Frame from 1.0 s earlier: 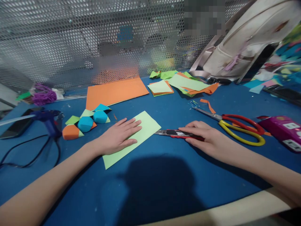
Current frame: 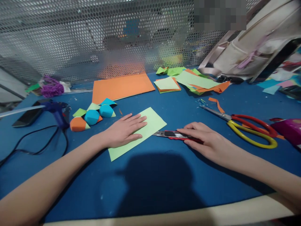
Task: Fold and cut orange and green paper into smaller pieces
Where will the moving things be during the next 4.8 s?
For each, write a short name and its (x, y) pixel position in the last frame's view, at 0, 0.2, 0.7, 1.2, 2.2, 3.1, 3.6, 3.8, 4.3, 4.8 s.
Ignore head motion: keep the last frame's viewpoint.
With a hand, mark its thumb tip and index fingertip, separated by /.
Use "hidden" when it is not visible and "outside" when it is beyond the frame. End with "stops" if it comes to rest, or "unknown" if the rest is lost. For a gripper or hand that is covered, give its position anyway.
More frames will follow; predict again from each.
red and black utility knife: (179, 136) (175, 137) (168, 141) (164, 144) (152, 150) (158, 147) (151, 152) (149, 153) (144, 155) (139, 157)
left hand: (142, 137)/(147, 123) (142, 137)/(148, 124) (143, 137)/(147, 123) (143, 137)/(148, 124) (143, 137)/(148, 124) (130, 144)/(136, 139) (125, 149)/(135, 138) (125, 148)/(135, 138) unknown
right hand: (185, 139)/(174, 132) (182, 140)/(172, 134) (177, 143)/(166, 137) (172, 146)/(162, 140) (160, 152)/(151, 148) (167, 151)/(159, 142) (160, 155)/(152, 147) (158, 156)/(150, 147) (155, 157)/(146, 152) (151, 158)/(142, 156)

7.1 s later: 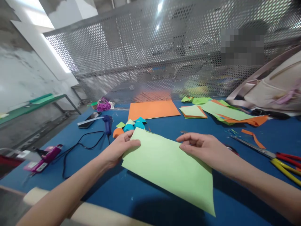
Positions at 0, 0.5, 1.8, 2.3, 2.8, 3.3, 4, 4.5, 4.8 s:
light green paper sheets: (169, 166) (164, 161) (157, 164) (157, 163) (159, 165) (160, 168) stops
scissors with red and yellow handles: (280, 161) (280, 161) hidden hidden (212, 160) (188, 154) stops
left hand: (145, 143)/(142, 137) (144, 143)/(140, 143) (141, 148)/(141, 141) (144, 143)/(141, 139) (142, 137)/(137, 139) (140, 141)/(140, 136) (141, 142)/(143, 138) stops

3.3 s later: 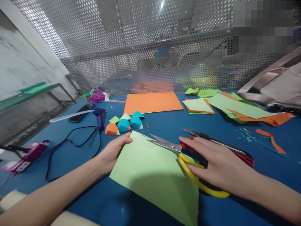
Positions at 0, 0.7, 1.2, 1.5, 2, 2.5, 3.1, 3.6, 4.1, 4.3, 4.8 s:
light green paper sheets: (157, 175) (159, 176) (159, 177) (159, 177) (160, 179) (161, 180) (161, 181) (163, 182) (161, 177) (160, 176) (163, 178)
scissors with red and yellow handles: (190, 159) (188, 160) (190, 161) (190, 162) (186, 162) (185, 163) (185, 163) (188, 163) (234, 146) (246, 141) (212, 172)
left hand: (134, 141)/(135, 135) (135, 143)/(138, 138) (135, 144)/(137, 141) (135, 145)/(137, 141) (136, 146)/(139, 142) (137, 147)/(140, 142) (138, 148)/(140, 143) (138, 148)/(139, 143) (136, 143)/(135, 140) (137, 143)/(134, 140) (139, 144)/(138, 142)
right hand: (187, 159)/(179, 139) (185, 159)/(177, 141) (187, 160)/(177, 143) (186, 162)/(177, 144) (182, 162)/(173, 143) (181, 162)/(171, 144) (181, 163)/(171, 145) (186, 161)/(176, 144) unknown

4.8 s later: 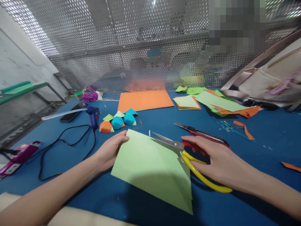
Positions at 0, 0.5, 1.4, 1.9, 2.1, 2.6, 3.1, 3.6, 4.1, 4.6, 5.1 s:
light green paper sheets: (154, 167) (155, 168) (154, 173) (153, 174) (154, 175) (155, 175) (157, 173) (153, 171) (151, 178) (144, 172) (145, 170)
scissors with red and yellow handles: (194, 156) (193, 159) (194, 161) (193, 162) (194, 162) (192, 163) (199, 157) (249, 134) (247, 145) stops
tiny green paper sliver: hidden hidden hidden hidden hidden hidden hidden (159, 142) (159, 142) (160, 145) (161, 148)
left hand: (132, 139)/(131, 137) (132, 140)/(131, 138) (129, 143)/(128, 141) (128, 143)/(128, 142) (128, 143)/(128, 142) (129, 144)/(129, 141) (131, 144)/(131, 142) (135, 146)/(129, 142) (130, 155)/(129, 149) (127, 152)/(127, 145) (128, 153)/(128, 145)
right hand: (189, 156)/(181, 139) (187, 158)/(178, 141) (186, 159)/(176, 142) (186, 160)/(175, 143) (186, 161)/(176, 144) (185, 162)/(175, 144) (192, 154)/(182, 138) (240, 135)/(242, 127) (192, 139)/(180, 132) (168, 146)/(159, 148) (166, 145)/(161, 148)

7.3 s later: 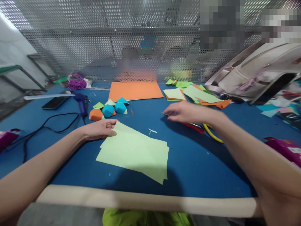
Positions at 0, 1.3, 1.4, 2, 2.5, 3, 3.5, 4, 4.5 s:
light green paper sheets: (135, 151) (134, 149) (134, 150) (135, 149) (142, 142) (146, 137) (150, 124) stops
left hand: (119, 134)/(119, 127) (119, 135)/(119, 126) (119, 135)/(119, 127) (119, 136)/(118, 128) (123, 128)/(120, 122) (124, 121)/(124, 123) (125, 125)/(124, 119) (129, 129)/(126, 125) (130, 125)/(130, 121)

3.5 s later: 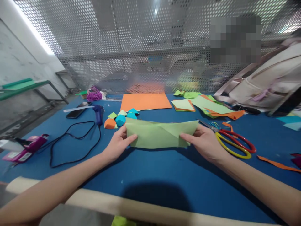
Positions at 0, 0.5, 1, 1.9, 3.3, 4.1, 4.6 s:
light green paper sheets: (161, 134) (164, 136) (162, 135) (158, 131) (150, 142) (150, 143) (152, 130)
left hand: (139, 135)/(137, 129) (141, 139)/(138, 134) (143, 135)/(142, 131) (140, 133)/(140, 128) (125, 116)/(136, 123) (137, 133)/(139, 129) (126, 119)/(135, 120)
right hand: (179, 135)/(179, 128) (177, 140)/(177, 136) (176, 136)/(174, 132) (182, 132)/(180, 138) (185, 152)/(169, 150) (161, 133)/(156, 130) (155, 125)/(155, 123)

